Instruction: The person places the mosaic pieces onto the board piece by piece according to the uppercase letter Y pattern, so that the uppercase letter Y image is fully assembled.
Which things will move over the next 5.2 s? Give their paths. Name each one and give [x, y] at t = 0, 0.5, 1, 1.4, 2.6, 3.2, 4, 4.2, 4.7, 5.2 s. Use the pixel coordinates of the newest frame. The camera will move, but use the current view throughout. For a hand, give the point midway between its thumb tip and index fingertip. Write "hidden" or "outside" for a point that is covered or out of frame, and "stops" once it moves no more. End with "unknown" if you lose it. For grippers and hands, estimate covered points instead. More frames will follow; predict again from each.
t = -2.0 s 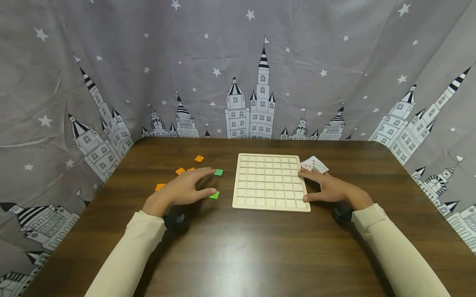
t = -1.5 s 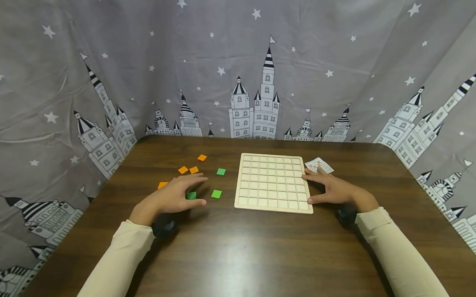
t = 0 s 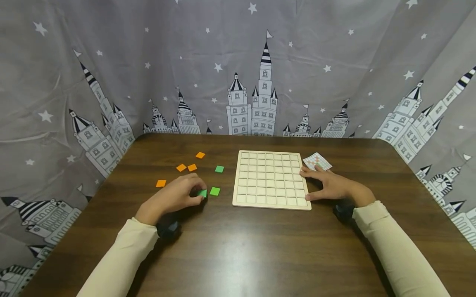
green square mosaic tile: [203, 194] [240, 184] [268, 187] [272, 191] stops
lime green square mosaic tile: [215, 191] [215, 191] [215, 191] [215, 191] [215, 191] [215, 192] [214, 192] [215, 193] [218, 186] [249, 176]
left hand: [196, 194] [232, 185] [259, 188] [262, 192] [263, 191] [223, 187] [206, 193] [205, 194] [208, 188] [239, 177]

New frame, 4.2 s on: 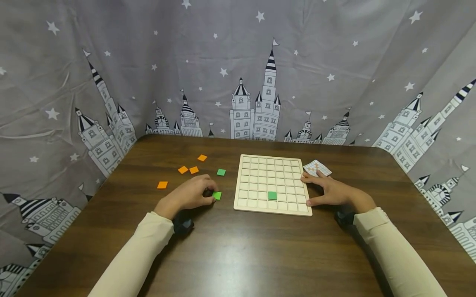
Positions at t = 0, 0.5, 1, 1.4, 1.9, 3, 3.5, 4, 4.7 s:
lime green square mosaic tile: [217, 196] [220, 189] [252, 180] [269, 183] [272, 186] stops
left hand: [208, 196] [211, 190] [241, 180] [260, 185] [261, 186] [252, 178] [217, 176] [213, 171] [210, 176]

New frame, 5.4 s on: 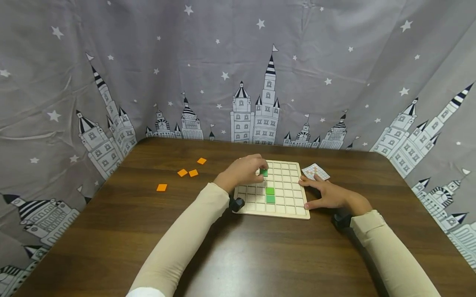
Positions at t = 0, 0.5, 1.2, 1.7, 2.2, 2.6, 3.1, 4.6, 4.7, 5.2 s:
green square mosaic tile: [264, 172] [273, 181] stops
orange square mosaic tile: [182, 172] [182, 172] [182, 172] [182, 172] [182, 172] [182, 172] [182, 172] [209, 161] [219, 160] [239, 165]
left hand: [255, 174] [264, 181] [263, 180] [263, 180] [258, 174] [230, 166] [185, 173] [201, 161] [210, 160] [231, 164]

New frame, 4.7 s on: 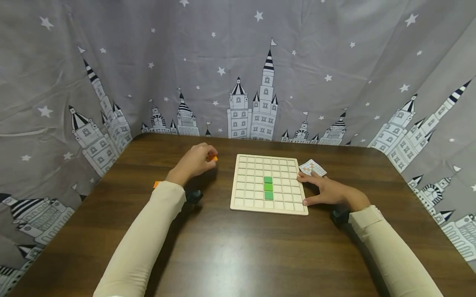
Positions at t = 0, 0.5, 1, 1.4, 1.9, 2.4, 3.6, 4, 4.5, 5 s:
orange square mosaic tile: [215, 158] [235, 163] [249, 165] stops
left hand: [206, 159] [228, 164] [242, 164] [245, 165] [244, 165] [244, 166] [202, 161] [174, 168] [162, 182] [158, 182]

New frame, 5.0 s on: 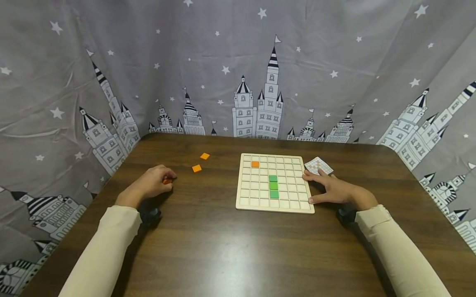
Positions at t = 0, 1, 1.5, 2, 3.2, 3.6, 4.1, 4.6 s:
orange square mosaic tile: [167, 181] [180, 179] [208, 172] [239, 164] [264, 170] stops
left hand: [165, 181] [173, 180] [201, 173] [231, 166] [257, 171] [257, 172] [258, 172] [251, 169]

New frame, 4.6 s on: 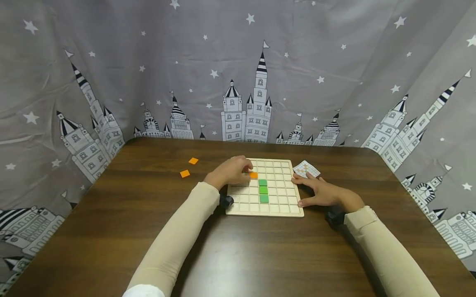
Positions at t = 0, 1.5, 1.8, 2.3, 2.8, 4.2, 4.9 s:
orange square mosaic tile: [184, 173] [184, 173] [185, 173] [210, 164] [246, 163] [271, 174] [272, 175]
left hand: [240, 173] [175, 175] [176, 173] [200, 165] [236, 165] [261, 175] [263, 176]

